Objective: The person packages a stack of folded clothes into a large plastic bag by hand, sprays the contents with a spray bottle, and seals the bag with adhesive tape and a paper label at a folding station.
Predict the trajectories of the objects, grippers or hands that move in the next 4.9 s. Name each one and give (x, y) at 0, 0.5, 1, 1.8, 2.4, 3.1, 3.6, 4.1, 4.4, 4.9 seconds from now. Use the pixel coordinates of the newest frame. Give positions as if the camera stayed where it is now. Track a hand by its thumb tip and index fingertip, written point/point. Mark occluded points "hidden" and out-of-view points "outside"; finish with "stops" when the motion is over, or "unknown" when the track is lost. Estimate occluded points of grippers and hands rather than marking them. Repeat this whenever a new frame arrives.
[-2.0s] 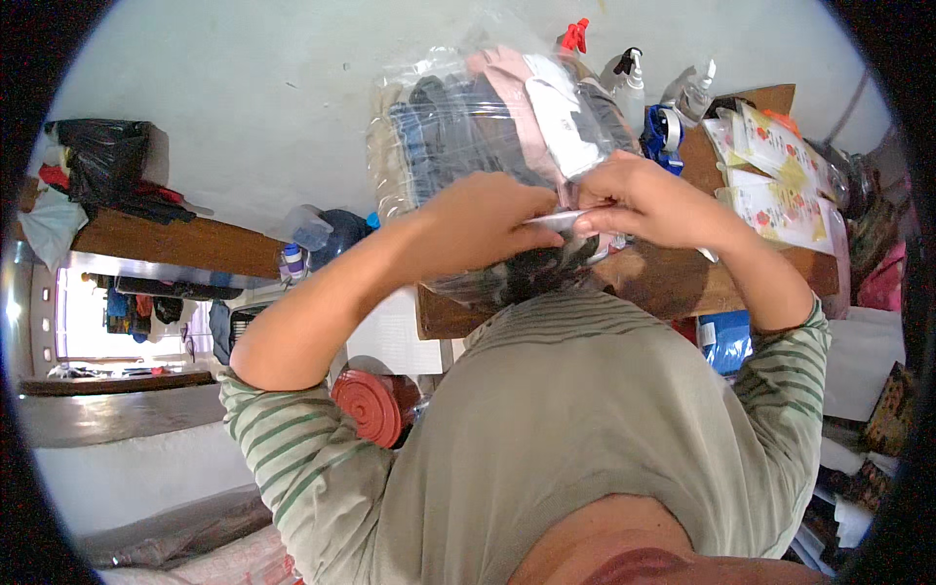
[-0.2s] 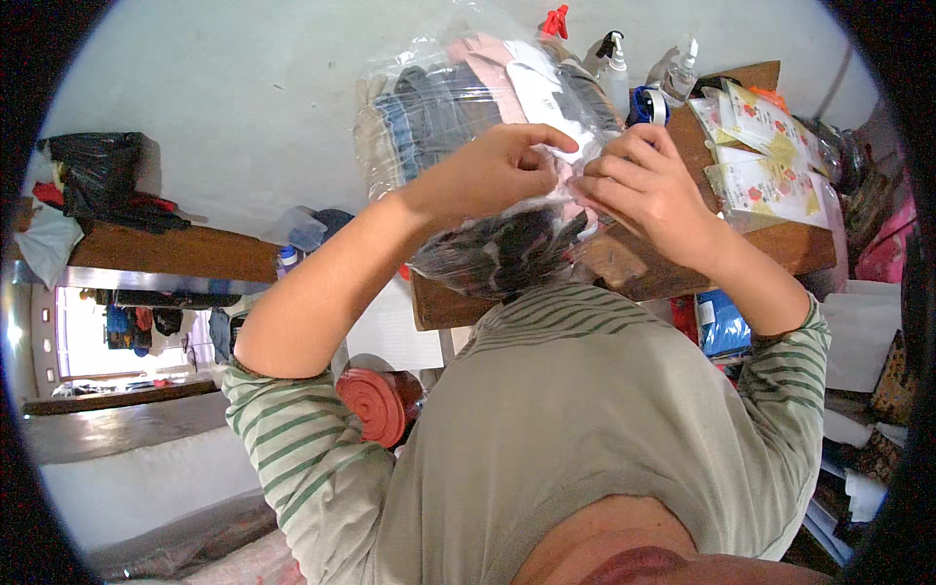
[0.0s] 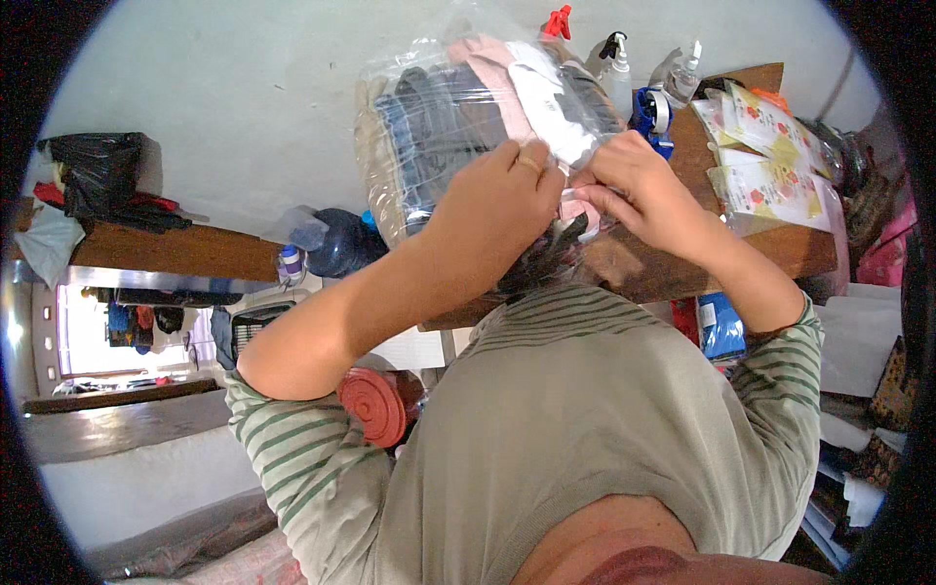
blue tape dispenser: (652, 120) (652, 120) (652, 120) (652, 120) (653, 129) (654, 146) stops
left hand: (560, 201)/(550, 183) (551, 210)/(522, 199) (477, 246)/(437, 230) (523, 231)/(544, 159) (515, 186)/(544, 159) (520, 178)/(541, 158) (518, 176)/(537, 159) (521, 176)/(541, 156) (528, 175)/(545, 155) (534, 171)/(531, 161)
right hand: (584, 200)/(586, 184) (595, 189)/(609, 176) (590, 177)/(614, 180) (629, 118)/(628, 131) (646, 158)/(667, 160) (663, 160)/(672, 166) (674, 195)/(665, 198) (669, 200)/(679, 213) (674, 205)/(679, 218) (581, 157)/(591, 195)

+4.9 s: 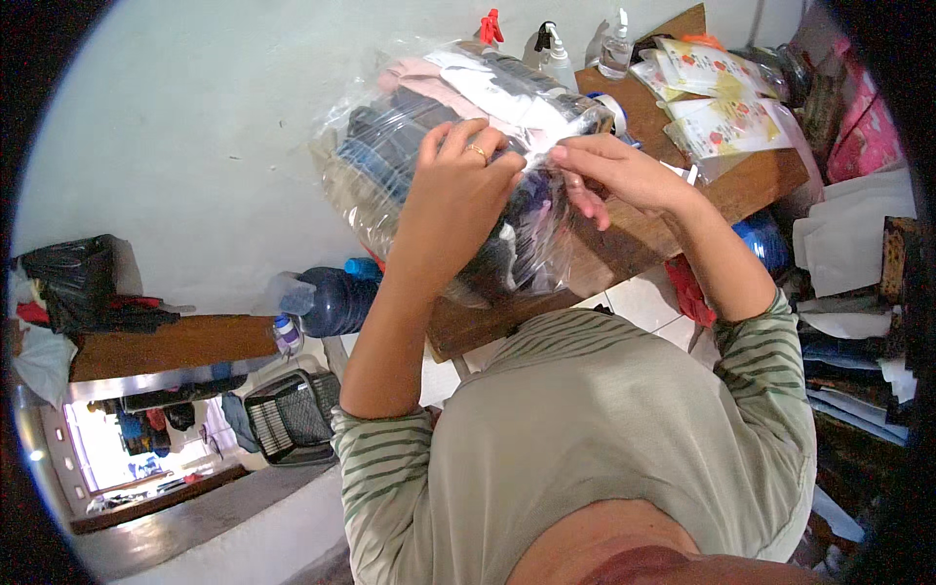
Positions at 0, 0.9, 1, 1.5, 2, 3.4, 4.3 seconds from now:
blue tape dispenser: (611, 117) (611, 117) (611, 117) (610, 134) (608, 189) (613, 190) (612, 205)
left hand: (516, 175)/(510, 166) (509, 169)/(524, 137) (508, 170)/(520, 141) (541, 227)/(557, 210) (619, 233)/(611, 218) (641, 235)/(634, 245) (457, 167)/(437, 165)
right hand: (556, 149)/(574, 183) (566, 203)/(597, 222) (589, 220)/(613, 231) (613, 160)/(630, 152) (619, 204)/(627, 212) (648, 268)/(646, 272) (510, 220)/(530, 197)

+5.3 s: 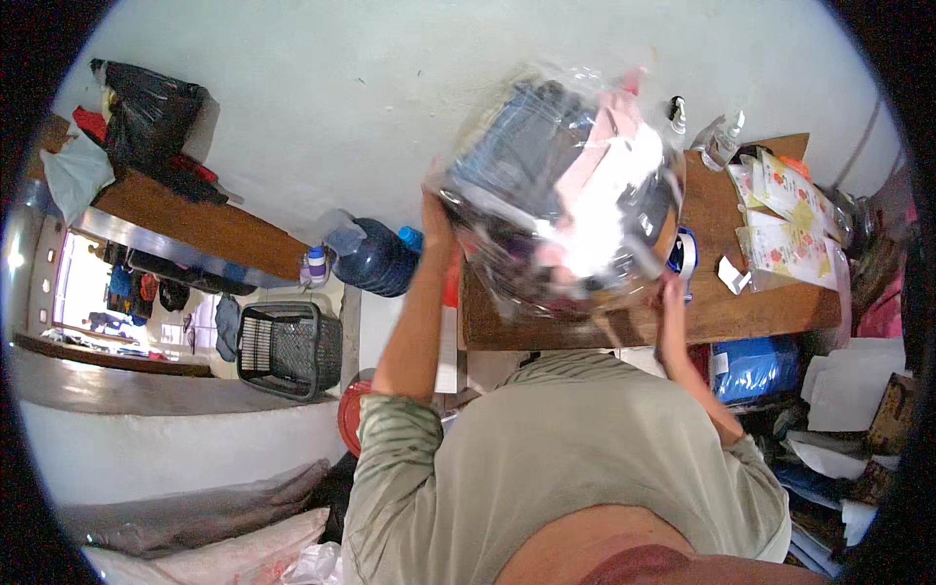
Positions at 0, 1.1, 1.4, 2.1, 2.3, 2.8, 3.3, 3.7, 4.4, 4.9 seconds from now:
clear plastic bag of folded clothes: (563, 197) (521, 208) (507, 211) (506, 209) (503, 208) (504, 209) (502, 209) (506, 206) stops
left hand: (433, 178)/(439, 160) (441, 196)/(443, 166) (473, 216)/(513, 200) (479, 260)/(464, 216) (482, 247)/(418, 177) (470, 254)/(429, 199) (505, 254)/(495, 188) (512, 244)/(513, 215) (516, 277)/(501, 262) (520, 245)/(523, 219)
right hand: (680, 274)/(664, 264) (636, 214)/(645, 156) (585, 252)/(548, 231) (522, 187)/(520, 186) (515, 208)/(523, 213) (523, 198)/(496, 158) (524, 238)/(529, 223) (547, 255)/(529, 229) (559, 185)/(564, 174) (532, 232)/(529, 220)

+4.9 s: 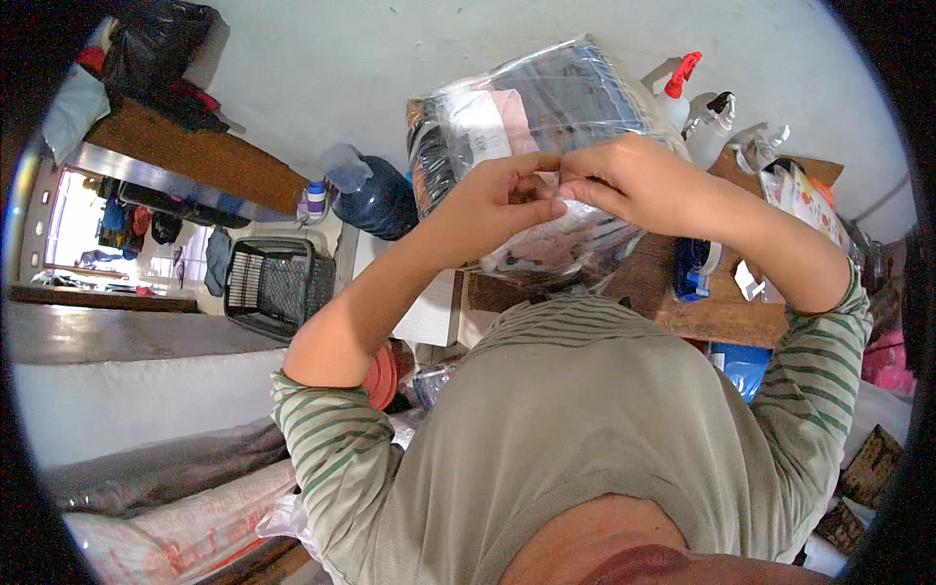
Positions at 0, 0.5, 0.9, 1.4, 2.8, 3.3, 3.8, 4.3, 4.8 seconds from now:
left hand: (561, 210)/(565, 182) (561, 219)/(563, 175) (542, 239)/(542, 209) (535, 222)/(528, 207) (550, 231)/(543, 204) (550, 235)/(547, 225) (557, 222)/(563, 167) (571, 228)/(575, 187) (564, 230)/(554, 215)
right hand: (576, 199)/(573, 185) (594, 220)/(588, 204) (584, 221)/(586, 205) (590, 211)/(590, 189) (590, 219)/(599, 196) (643, 190)/(650, 171) (592, 216)/(580, 196) (599, 226)/(595, 211) (614, 212)/(611, 193)

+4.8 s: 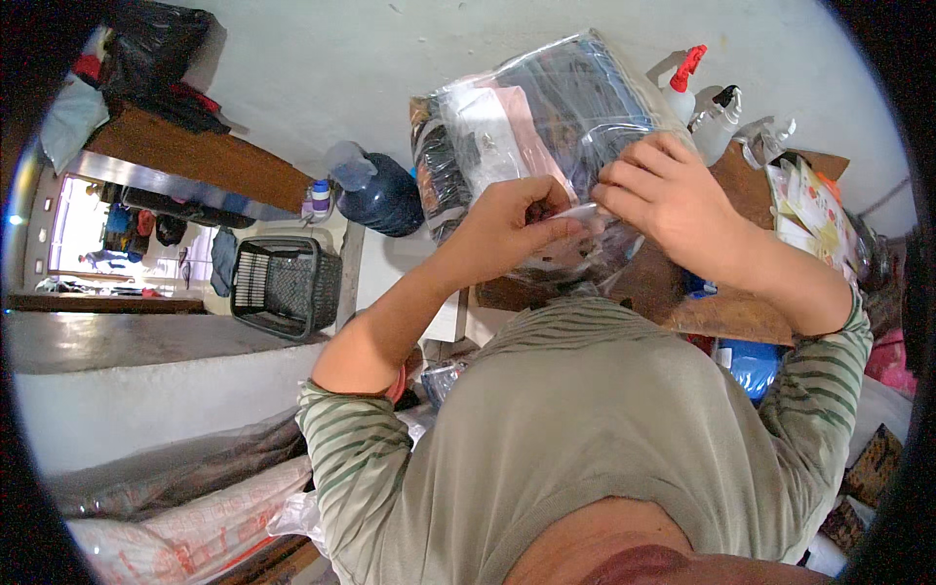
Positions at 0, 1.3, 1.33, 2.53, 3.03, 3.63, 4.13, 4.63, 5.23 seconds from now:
clear plastic bag of folded clothes: (541, 158) (548, 160) (548, 159) (549, 159) (545, 158) (542, 157) (553, 148) (560, 152) (562, 146)
blue tape dispenser: (701, 285) (701, 285) (701, 285) (701, 285) (701, 285) (701, 285) (701, 285) (701, 285) (728, 264)
left hand: (571, 231)/(562, 216) (590, 215)/(596, 178) (591, 217)/(597, 180) (532, 252)/(513, 246) (605, 211)/(590, 196) (584, 191)/(602, 149) (612, 173)/(646, 140) (612, 170)/(638, 146) (609, 169)/(636, 146)
right hand: (622, 214)/(619, 194) (623, 223)/(620, 210) (621, 223)/(619, 211) (647, 157)/(675, 156) (644, 170)/(666, 159) (633, 175)/(658, 148) (670, 86)/(671, 76) (706, 273)/(710, 274) (708, 286)/(712, 294)

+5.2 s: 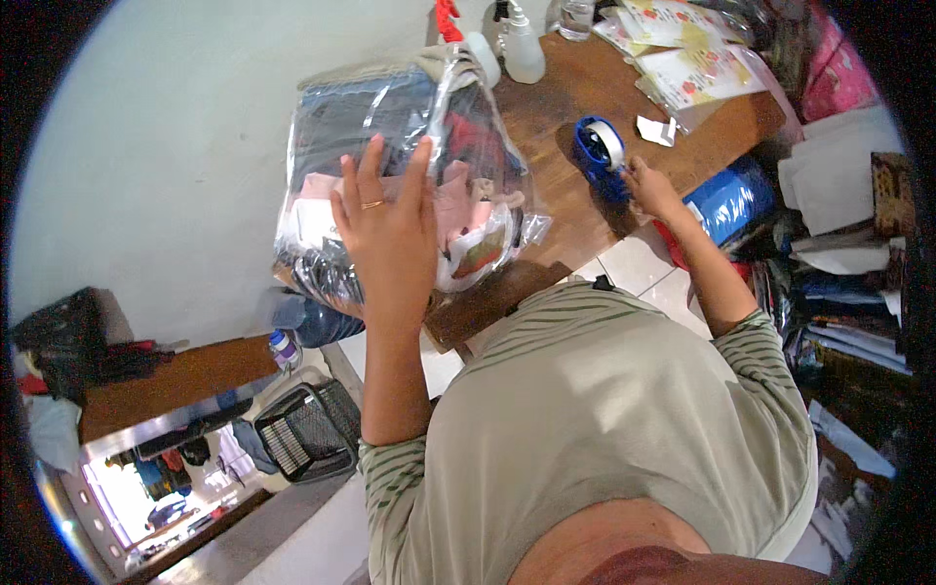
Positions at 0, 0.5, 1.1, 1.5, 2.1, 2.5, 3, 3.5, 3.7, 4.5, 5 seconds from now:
left hand: (424, 186)/(427, 148) (416, 186)/(418, 148) (427, 183)/(429, 147) (427, 187)/(426, 151) (433, 185)/(432, 154) (433, 184)/(428, 160) (427, 188)/(418, 153) (608, 202)/(597, 180) (611, 205)/(597, 191) (596, 198)/(585, 194) (609, 212)/(597, 215)
right hand: (621, 174)/(632, 177) (647, 215)/(641, 213) (660, 186)/(670, 185) (483, 116)/(529, 144) (431, 130)/(477, 141) (459, 134)/(501, 135) (546, 218)/(519, 186) (628, 186)/(625, 190) (612, 175)/(613, 186) (630, 231)/(631, 241) (628, 228)/(633, 237)

